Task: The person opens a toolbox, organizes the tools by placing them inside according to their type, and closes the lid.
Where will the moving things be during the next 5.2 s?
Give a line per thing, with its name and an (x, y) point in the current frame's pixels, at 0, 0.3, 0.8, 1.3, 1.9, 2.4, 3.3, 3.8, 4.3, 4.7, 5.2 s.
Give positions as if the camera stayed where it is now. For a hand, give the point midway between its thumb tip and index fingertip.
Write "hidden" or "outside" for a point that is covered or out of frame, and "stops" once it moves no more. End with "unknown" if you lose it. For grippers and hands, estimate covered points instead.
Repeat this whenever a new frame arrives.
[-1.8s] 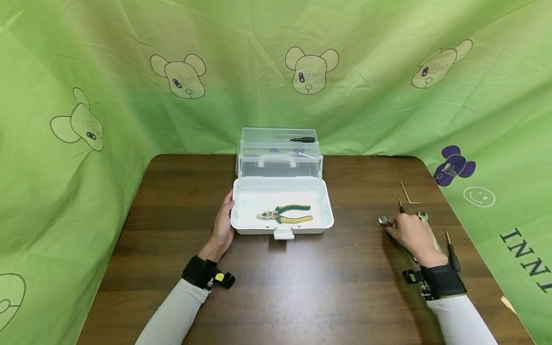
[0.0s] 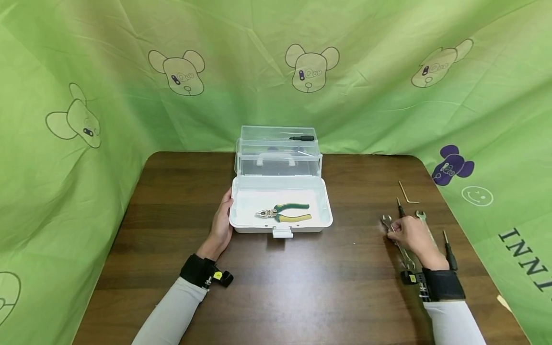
silver open-end wrench: (398, 242) (400, 241) (400, 241) (399, 240) (389, 234) (384, 227) (373, 210) (366, 200) (359, 193) (350, 187) (336, 176)
right hand: (400, 238) (400, 237) (399, 234) (395, 234) (385, 229) (378, 223) (366, 207) (359, 199) (353, 193) (344, 186) (332, 176)

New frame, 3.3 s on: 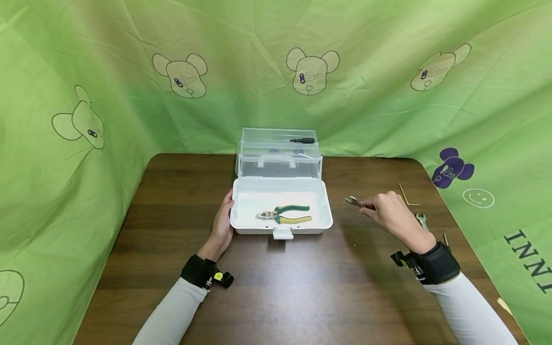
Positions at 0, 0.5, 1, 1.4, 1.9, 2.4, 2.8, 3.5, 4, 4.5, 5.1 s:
silver open-end wrench: (373, 211) (366, 201) (359, 194) (350, 188) (336, 177) (325, 170) (311, 169) (299, 175) (297, 179) stops
right hand: (366, 208) (359, 200) (353, 194) (344, 187) (332, 177) (321, 170) (305, 169) (292, 175) (291, 182) (295, 181) (296, 175)

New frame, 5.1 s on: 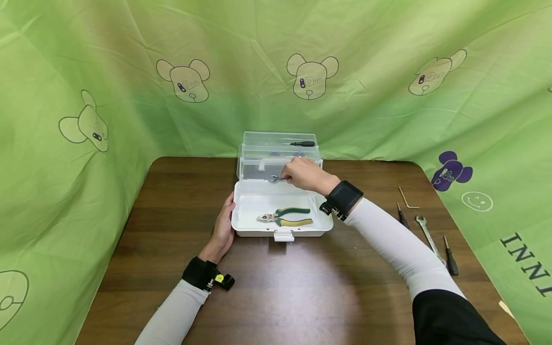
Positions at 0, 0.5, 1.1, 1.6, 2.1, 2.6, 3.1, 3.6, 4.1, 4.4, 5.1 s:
right hand: (296, 178) (296, 179) (294, 180) (301, 179) (306, 179) (309, 179) (317, 179) (333, 181) (348, 188) (362, 190) (401, 198)

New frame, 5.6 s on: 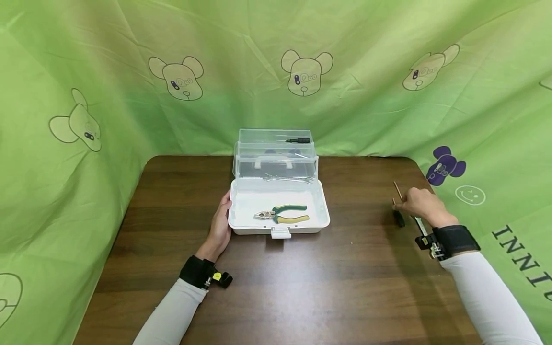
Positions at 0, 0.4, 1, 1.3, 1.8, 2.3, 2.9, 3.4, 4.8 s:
small black-handled screwdriver: (397, 213) (397, 213) (397, 213) (398, 213) (398, 212) (395, 211) (392, 210) (386, 200) (344, 151)
right hand: (409, 210) (410, 212) (409, 216) (408, 217) (407, 216) (405, 214) (404, 214) (398, 204) (362, 152)

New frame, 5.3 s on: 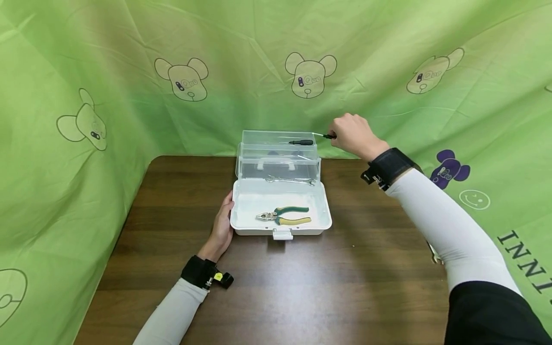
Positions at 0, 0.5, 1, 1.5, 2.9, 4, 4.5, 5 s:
small black-handled screwdriver: (329, 136) (312, 133) (298, 134) (294, 136) stops
right hand: (348, 135) (330, 132) (309, 136) (309, 134) (311, 132) (332, 131) (350, 141) (367, 151)

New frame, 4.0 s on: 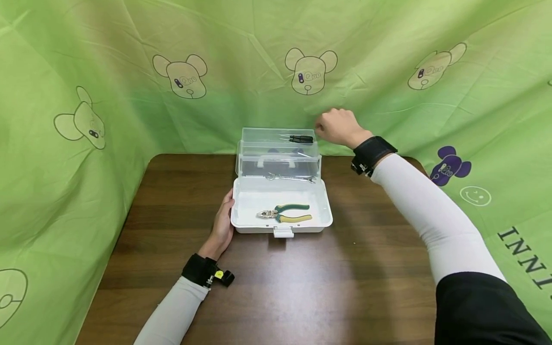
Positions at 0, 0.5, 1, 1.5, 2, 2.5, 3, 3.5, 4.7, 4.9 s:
right hand: (332, 129) (350, 138) (368, 148) (391, 161) (409, 170) (418, 181) (415, 192) (414, 196) (409, 193) (406, 194)

